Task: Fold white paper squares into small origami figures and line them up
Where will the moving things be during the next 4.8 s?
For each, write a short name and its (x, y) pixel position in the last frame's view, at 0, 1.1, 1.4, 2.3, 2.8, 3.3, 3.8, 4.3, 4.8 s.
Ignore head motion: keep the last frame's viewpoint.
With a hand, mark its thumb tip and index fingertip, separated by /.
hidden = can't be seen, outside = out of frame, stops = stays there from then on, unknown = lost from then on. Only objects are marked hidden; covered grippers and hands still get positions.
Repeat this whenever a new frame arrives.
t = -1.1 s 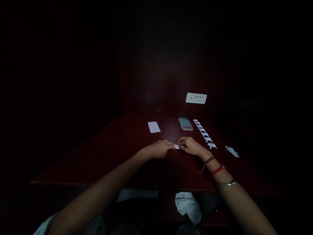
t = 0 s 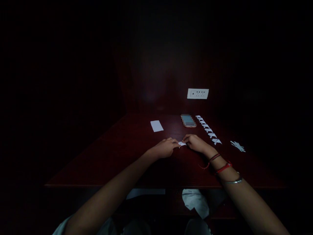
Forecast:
left hand: (172, 149)/(182, 147) (170, 142)/(178, 143) (164, 137)/(170, 137) (177, 148)/(180, 151) (176, 150)/(181, 150) (175, 151)/(183, 151) (177, 153)/(183, 151) (174, 153)/(184, 152) (172, 153)/(182, 152)
right hand: (189, 143)/(183, 143) (182, 140)/(183, 133) (183, 146)/(180, 135) (186, 154)/(180, 151) (188, 153)/(183, 152) (189, 155)/(184, 151) (191, 156)/(189, 154) (193, 156)/(183, 151) (194, 156)/(184, 152)

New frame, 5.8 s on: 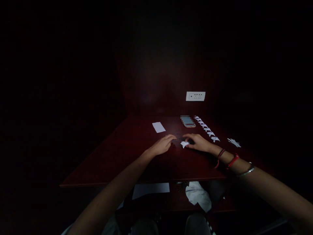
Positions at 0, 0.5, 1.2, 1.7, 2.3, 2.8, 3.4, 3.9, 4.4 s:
white origami figure: (185, 144) (186, 144) (201, 144) (223, 145) (221, 146) stops
left hand: (170, 142)/(178, 139) (171, 145)/(178, 144) (182, 147)/(188, 145) (203, 142)/(205, 139) (202, 140)/(204, 138) (189, 138)/(191, 136) (151, 132)/(151, 128) (149, 131)/(151, 128) (148, 131)/(150, 128)
right hand: (187, 146)/(183, 137) (190, 147)/(184, 137) (207, 147)/(200, 136) (229, 148)/(222, 137) (228, 148)/(220, 138) (216, 142)/(210, 136) (163, 134)/(162, 127) (160, 129)/(159, 130) (161, 128)/(160, 129)

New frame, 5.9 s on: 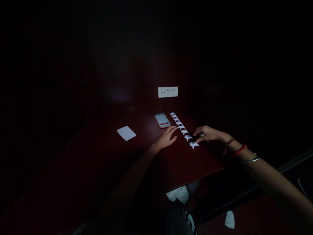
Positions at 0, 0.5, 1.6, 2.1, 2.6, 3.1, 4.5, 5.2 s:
white origami figure: (194, 144) (193, 144) (178, 114) stops
white origami figure: (188, 137) (188, 137) (188, 137) (188, 137) (188, 137) (187, 137) hidden (180, 114)
left hand: (175, 137)/(178, 128) (175, 130)/(178, 121) (170, 122)/(173, 121) (169, 121)/(171, 120) (171, 124)/(172, 124) (169, 124)/(170, 124) (164, 120)/(165, 122) (165, 120)/(166, 122)
right hand: (197, 142)/(191, 136) (197, 146)/(194, 142) (181, 114)/(179, 113) (183, 113)/(181, 112) (192, 126)/(187, 123) (192, 140)/(187, 137) unknown

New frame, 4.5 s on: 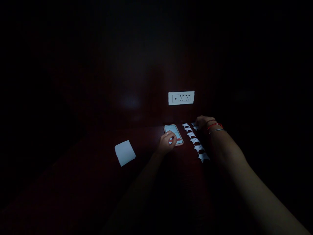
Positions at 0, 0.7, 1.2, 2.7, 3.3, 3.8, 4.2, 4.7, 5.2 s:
white origami figure: (203, 157) (203, 157) (202, 154) (199, 131) (201, 133) stops
white origami figure: (199, 148) (199, 148) (199, 148) (199, 148) (200, 149) (206, 139) (203, 138) (207, 139) (207, 139)
left hand: (175, 138)/(176, 140) (176, 137)/(177, 139) (181, 142)/(180, 144) (180, 140)/(178, 144) (180, 139)/(178, 144) (179, 139)/(179, 143) (179, 139)/(179, 143) (144, 157)/(147, 152) (124, 170)/(125, 161)

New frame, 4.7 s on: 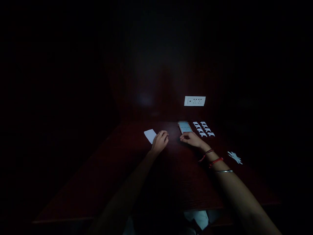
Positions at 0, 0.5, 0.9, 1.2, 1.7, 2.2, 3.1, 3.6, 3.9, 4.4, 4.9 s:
white paper sheet: (151, 136) (154, 138) (154, 138) (154, 137) (173, 145) (177, 152) (178, 155) stops
left hand: (168, 138)/(170, 136) (155, 145)/(155, 140) (154, 144)/(157, 140) (154, 142)/(157, 139) (171, 155)/(174, 153) (167, 153)/(169, 151) (167, 154)/(170, 151) (166, 153)/(171, 150) (166, 153)/(170, 150) (166, 152)/(167, 148) (166, 152)/(171, 147)
right hand: (183, 141)/(181, 140) (172, 152)/(170, 154) (172, 151)/(170, 152) (170, 149)/(168, 145) (175, 146)/(176, 139) (177, 150)/(175, 144) (178, 150)/(173, 148) (177, 149)/(172, 148) (177, 152)/(171, 150) stops

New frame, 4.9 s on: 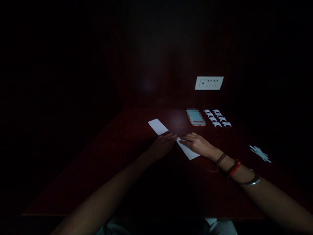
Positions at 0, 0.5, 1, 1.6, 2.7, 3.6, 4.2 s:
right hand: (186, 145)/(180, 143) (186, 145)/(180, 143) (185, 145)/(180, 143) (187, 145)/(180, 144) (187, 145)/(180, 144) (191, 141)/(180, 142) (187, 140)/(180, 139)

